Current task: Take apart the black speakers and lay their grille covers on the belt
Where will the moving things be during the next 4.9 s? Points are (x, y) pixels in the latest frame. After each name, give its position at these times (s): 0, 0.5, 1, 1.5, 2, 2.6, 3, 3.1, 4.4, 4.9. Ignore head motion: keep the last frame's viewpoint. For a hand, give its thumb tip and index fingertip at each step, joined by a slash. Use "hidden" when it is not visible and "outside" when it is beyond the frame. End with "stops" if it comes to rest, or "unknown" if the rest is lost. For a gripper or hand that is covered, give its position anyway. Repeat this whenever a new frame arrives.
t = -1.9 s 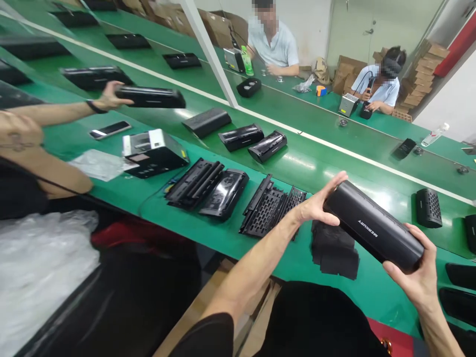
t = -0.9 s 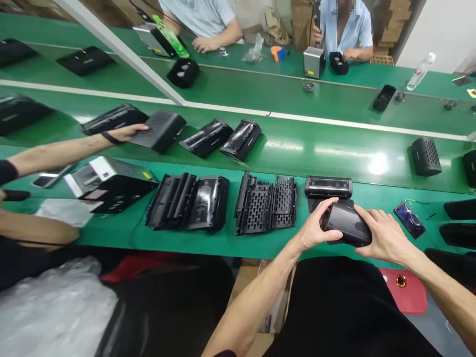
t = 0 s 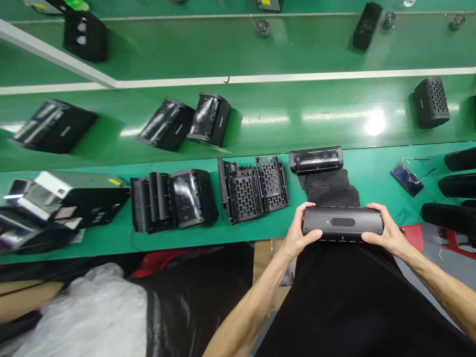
black speaker: (342, 223) (341, 221) (339, 224) (343, 222) (345, 218) (344, 209) (344, 203) (345, 201) hidden (380, 102)
left hand: (321, 230)/(313, 205) (325, 233)/(311, 206) (324, 233)/(313, 205) (321, 236)/(311, 206) (318, 234)/(312, 205) (320, 215)/(316, 194) (325, 212)/(319, 186) (324, 212)/(320, 187) (275, 198)/(278, 209) (270, 184)/(272, 194)
right hand: (361, 232)/(366, 207) (361, 226)/(365, 204) (363, 236)/(368, 206) (363, 239)/(366, 206) (368, 236)/(366, 207) (361, 216)/(362, 202) (367, 212)/(367, 200) (368, 215)/(368, 200) unknown

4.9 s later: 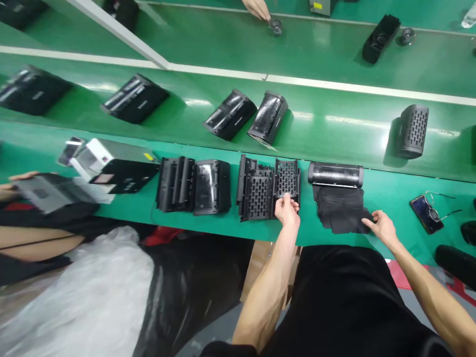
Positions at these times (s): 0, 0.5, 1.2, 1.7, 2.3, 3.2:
black perforated grille cover: (287, 181) (282, 206) (337, 222) (347, 223) (348, 225) (350, 227)
black mesh fabric sheet: (346, 213) (348, 217) (342, 269) (346, 234) (351, 235) (356, 237)
left hand: (286, 189)/(286, 199) (273, 222)/(264, 223) (324, 216)/(325, 211) (330, 219)/(328, 211) (332, 227)/(331, 208) (332, 235)/(336, 206)
right hand: (366, 215)/(372, 216) (371, 221)/(367, 220) (363, 226)/(366, 229) (368, 216)/(371, 214) (368, 222)/(375, 226) (375, 225)/(379, 231)

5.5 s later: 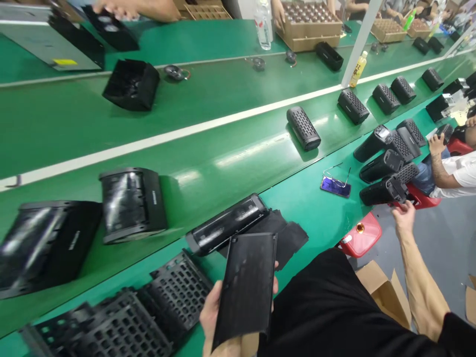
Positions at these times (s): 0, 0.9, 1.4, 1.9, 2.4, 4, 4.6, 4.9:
black speaker: (384, 191) hidden hidden (310, 252) (237, 294) (257, 249) (272, 291) (279, 283)
black perforated grille cover: (247, 288) (218, 303) (180, 340) (197, 320) (217, 318) (253, 289) hidden hidden
black mesh fabric sheet: (247, 288) (229, 290) (208, 309) (226, 287) hidden hidden hidden hidden
left hand: (220, 280)/(263, 262) (193, 285)/(252, 259) (157, 321)/(236, 271) (185, 316)/(239, 257) (234, 298)/(245, 247) (230, 278)/(262, 240) (245, 318)/(233, 271) (252, 306)/(241, 270)

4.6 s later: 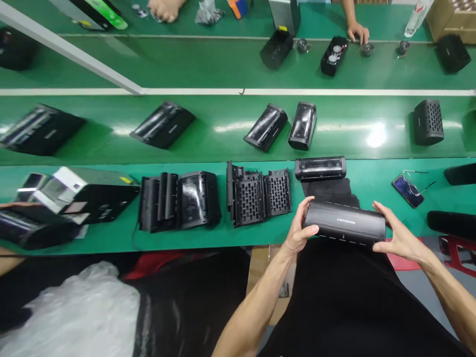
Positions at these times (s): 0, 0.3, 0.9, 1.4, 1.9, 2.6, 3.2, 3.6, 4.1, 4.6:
black speaker: (344, 223) (348, 221) (350, 208) (375, 121) (391, 126) stops
black perforated grille cover: hidden hidden hidden (378, 120) (395, 124) stops
black perforated grille cover: (277, 192) (277, 192) (277, 192) (277, 192) (277, 192) (277, 199) (298, 212) (311, 209) (328, 205) (336, 214)
black mesh fabric sheet: (329, 192) (329, 192) (329, 192) (329, 192) (329, 192) (339, 205) (342, 206) (320, 228) (329, 213) (335, 214)
left hand: (318, 228)/(315, 197) (320, 226)/(316, 201) (331, 216)/(322, 192) (302, 184)/(300, 192) (273, 216)/(270, 229) (275, 222)/(280, 231) (285, 218)/(282, 216) unknown
right hand: (366, 243)/(369, 203) (367, 237)/(371, 215) (369, 228)/(367, 209) (388, 140)/(384, 146) unknown

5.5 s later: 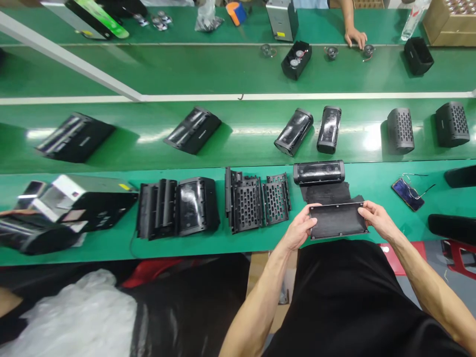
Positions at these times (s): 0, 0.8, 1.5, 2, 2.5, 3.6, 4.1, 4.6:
black speaker: (329, 129) (329, 129) (329, 129) hidden hidden (330, 204) (333, 189) (339, 198)
black perforated grille cover: (338, 220) (340, 219) (328, 217) (297, 198) (306, 192) (319, 208) hidden hidden
black mesh fabric sheet: (338, 220) (339, 219) (328, 216) (298, 198) (305, 192) hidden hidden hidden
left hand: (320, 219)/(321, 206) (319, 223)/(323, 205) (313, 194)/(331, 205) (282, 192)/(310, 189) (288, 194)/(317, 184) (325, 214)/(331, 183) (326, 203)/(321, 177) (308, 210)/(305, 158)
right hand: (357, 209)/(363, 214) (360, 207)/(362, 211) (348, 194)/(349, 198) unknown

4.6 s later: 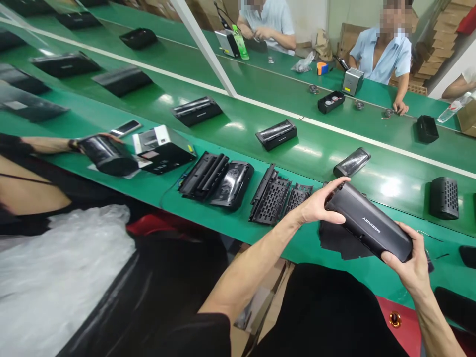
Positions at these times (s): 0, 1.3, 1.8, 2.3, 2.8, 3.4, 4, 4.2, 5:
black speaker: (369, 222) (363, 241) (361, 248) (403, 188) (410, 184) stops
black perforated grille cover: (297, 200) (297, 200) (297, 200) (297, 200) (296, 213) (318, 229) (324, 239) (334, 237) (350, 242)
black mesh fabric sheet: (347, 244) (347, 244) (347, 244) (347, 244) (347, 244) (359, 242) (383, 239) (368, 237) (354, 239)
left hand: (342, 222)/(350, 180) (337, 234)/(335, 212) (342, 234)/(335, 219) (300, 220)/(296, 235) (286, 229)/(286, 240) (306, 231)/(304, 227) (310, 234)/(312, 231) (321, 232)/(323, 230) (339, 237)/(337, 229)
right hand: (381, 251)/(397, 226) (377, 264)/(383, 242) (374, 272)/(376, 250) (412, 205)/(406, 206) (390, 216)/(394, 224) (373, 249)/(375, 251) (375, 245)/(378, 233) (368, 246)/(368, 223) (369, 240)/(373, 246)

